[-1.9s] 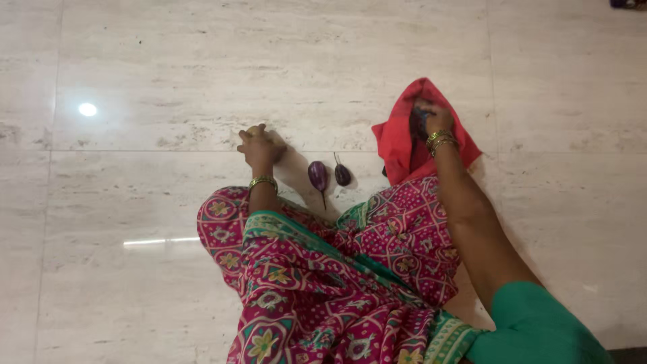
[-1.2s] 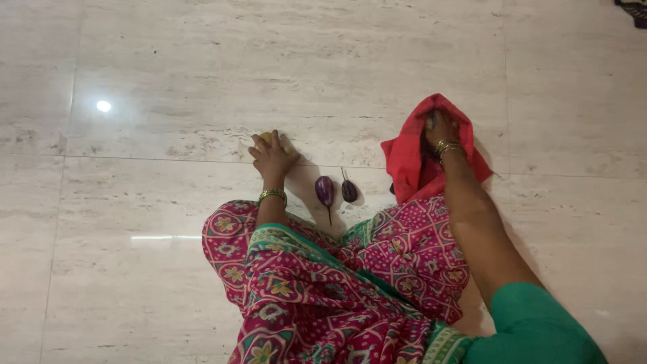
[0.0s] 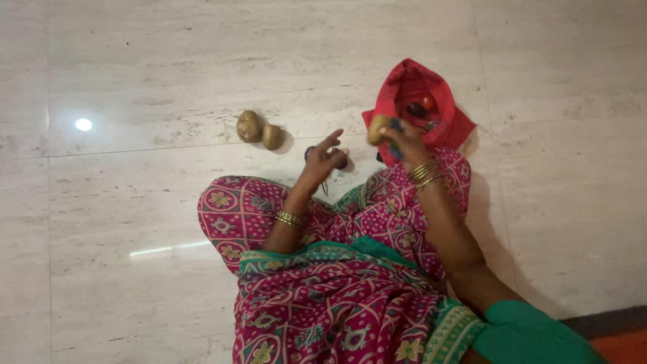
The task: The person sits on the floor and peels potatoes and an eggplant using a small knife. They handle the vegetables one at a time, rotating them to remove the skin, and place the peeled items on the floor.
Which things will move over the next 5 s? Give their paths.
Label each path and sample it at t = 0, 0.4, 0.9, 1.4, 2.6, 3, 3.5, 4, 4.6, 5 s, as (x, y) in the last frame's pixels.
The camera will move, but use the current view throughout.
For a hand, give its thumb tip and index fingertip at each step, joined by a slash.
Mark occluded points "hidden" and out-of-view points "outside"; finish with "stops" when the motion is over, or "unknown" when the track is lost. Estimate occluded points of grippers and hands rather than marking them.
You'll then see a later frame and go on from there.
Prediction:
smooth tan potato: (379, 129) (352, 154) (345, 155) (335, 148) (322, 150) (314, 145) (316, 146) (322, 151) (321, 151) (314, 146)
small dark blue scrubbing cloth: (395, 139) (375, 168) (360, 141) (352, 151) (332, 138) (325, 148) (326, 149) (323, 136) (322, 134) (323, 148)
left hand: (346, 152)/(341, 130) (350, 160)/(348, 136) (341, 159)/(343, 135) (325, 152)/(333, 137) (311, 160)/(320, 137) (305, 155)/(314, 136) (310, 156)/(314, 137) (314, 160)/(317, 136) (312, 160)/(318, 136) (309, 155)/(312, 135)
right hand: (384, 130)/(384, 123) (370, 145)/(363, 142) (360, 143)/(356, 134) (351, 158)/(347, 144) (338, 144)/(335, 134) (326, 160)/(321, 148) (324, 161)/(318, 147) (328, 143)/(323, 130) (328, 140)/(322, 127) (323, 161)/(315, 146)

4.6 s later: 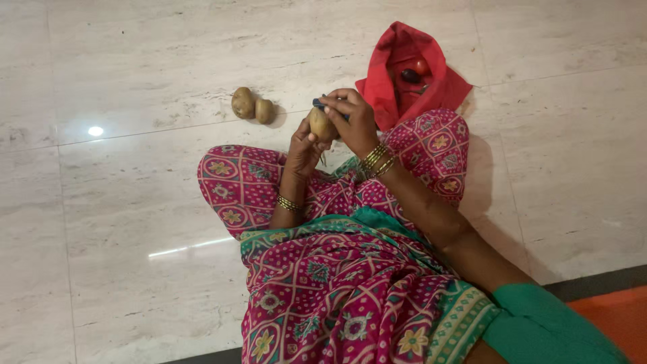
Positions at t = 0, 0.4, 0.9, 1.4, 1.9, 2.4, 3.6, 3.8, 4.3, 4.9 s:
smooth tan potato: (322, 123) (315, 119) (323, 121) (323, 118) (316, 116) (316, 116) (319, 119) (312, 113) (319, 121) (314, 114)
small dark blue scrubbing cloth: (322, 105) (324, 120) (325, 104) (326, 102) (329, 116) (326, 112) (319, 101) (318, 105) (322, 100) (323, 109)
left hand: (313, 134)/(319, 108) (310, 129)/(312, 108) (319, 134)/(315, 105) (318, 130)/(313, 105) (310, 127)/(311, 104) (312, 125)/(313, 105) (315, 129)/(312, 103) (309, 125)/(305, 99) (316, 129)/(313, 100) (307, 121)/(308, 101)
right hand: (329, 111)/(322, 98) (325, 134)/(316, 119) (330, 112)/(325, 97) (334, 108)/(327, 95) (333, 128)/(325, 114) (331, 126)/(322, 110) (329, 106)/(321, 93) (328, 116)/(318, 102) (331, 104)/(324, 92) (332, 118)/(325, 106)

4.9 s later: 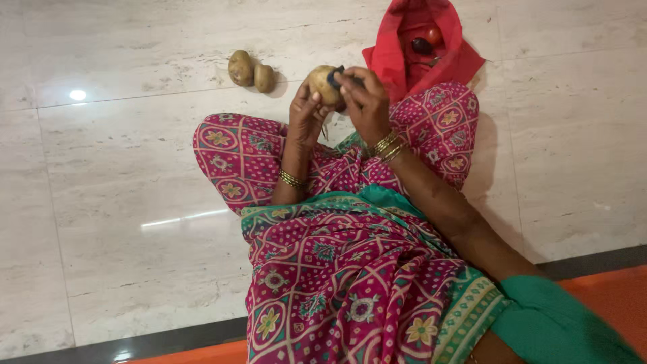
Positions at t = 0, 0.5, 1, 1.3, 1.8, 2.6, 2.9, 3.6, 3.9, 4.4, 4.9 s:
small dark blue scrubbing cloth: (337, 78) (340, 75) (337, 71) (334, 74) (332, 65) (332, 65) (333, 77) (327, 82) (327, 77) (325, 87) (331, 68)
right hand: (345, 89)/(339, 75) (348, 86)/(343, 70) (346, 78)/(341, 65) (341, 84)/(335, 70) (341, 71)/(334, 57) (342, 70)/(335, 57) (339, 91)/(332, 73) (336, 101)/(329, 82) (339, 89)/(331, 75) (336, 103)/(327, 90) (344, 81)/(336, 67)

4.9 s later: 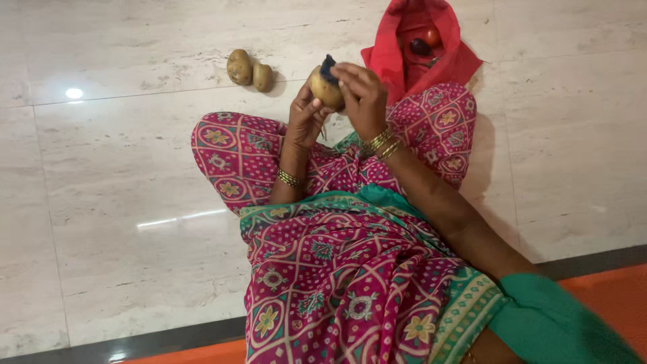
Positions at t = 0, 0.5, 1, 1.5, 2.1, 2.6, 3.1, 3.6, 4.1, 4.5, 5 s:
smooth tan potato: (326, 87) (328, 91) (318, 79) (319, 82) (321, 80) (326, 92) (319, 82) (316, 76) (328, 94) (324, 90) (324, 88)
small dark blue scrubbing cloth: (330, 69) (325, 69) (319, 84) (332, 82) (331, 73) (327, 68) (328, 73) (323, 79) (327, 76) (326, 90) (326, 88)
right hand: (343, 82)/(334, 68) (341, 81)/(330, 67) (332, 99)/(321, 86) (341, 96)/(334, 81) (344, 85)/(335, 71) (344, 81)/(332, 66) (342, 89)/(331, 75) (334, 96)/(327, 80) (339, 88)/(333, 73) (337, 106)/(329, 90) (333, 106)/(326, 89)

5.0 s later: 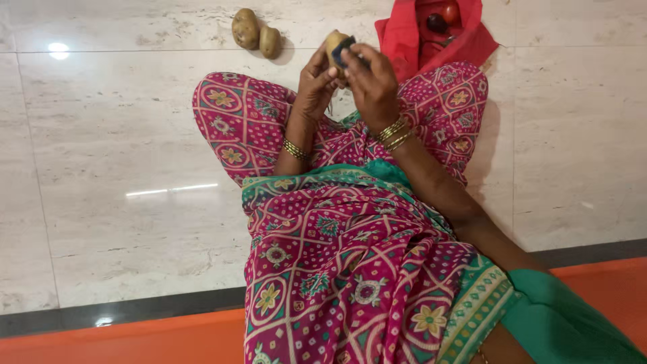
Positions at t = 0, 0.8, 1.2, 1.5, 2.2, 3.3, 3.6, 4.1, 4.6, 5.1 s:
smooth tan potato: (338, 53) (339, 56) (344, 60) (336, 52) (348, 62) (334, 55) (343, 66) (335, 52) (342, 60) (338, 58)
small dark blue scrubbing cloth: (344, 52) (346, 52) (345, 33) (344, 55) (348, 43) (344, 69) (344, 41) (343, 65) (347, 38) (344, 50)
left hand: (335, 69)/(335, 38) (338, 72)/(334, 39) (340, 76)/(336, 38) (340, 73)/(334, 36) (353, 85)/(339, 37) (331, 63)/(330, 38) (339, 69)/(341, 42) (322, 59)/(331, 34) (332, 63)/(339, 36) (330, 64)/(334, 34)
right hand: (348, 73)/(344, 52) (353, 69)/(345, 53) (358, 38)/(351, 26) (352, 70)/(346, 56) (359, 50)/(352, 40) (350, 84)/(344, 71) (354, 48)/(348, 35) (349, 81)/(343, 66) (358, 49)/(353, 34) (355, 64)/(346, 47)

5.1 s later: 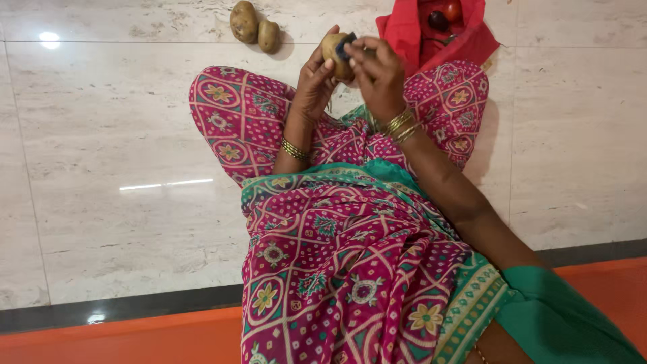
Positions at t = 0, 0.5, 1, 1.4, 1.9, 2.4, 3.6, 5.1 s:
small dark blue scrubbing cloth: (345, 48) (354, 44) (352, 40) (351, 43) (352, 37) (344, 51) (347, 32) (345, 34)
right hand: (355, 62)/(347, 44) (360, 57)/(356, 41) (360, 52)/(357, 38) (358, 56)/(354, 41) (363, 45)/(358, 31) (353, 70)/(344, 53) (362, 39)/(353, 25) (359, 40)/(351, 25)

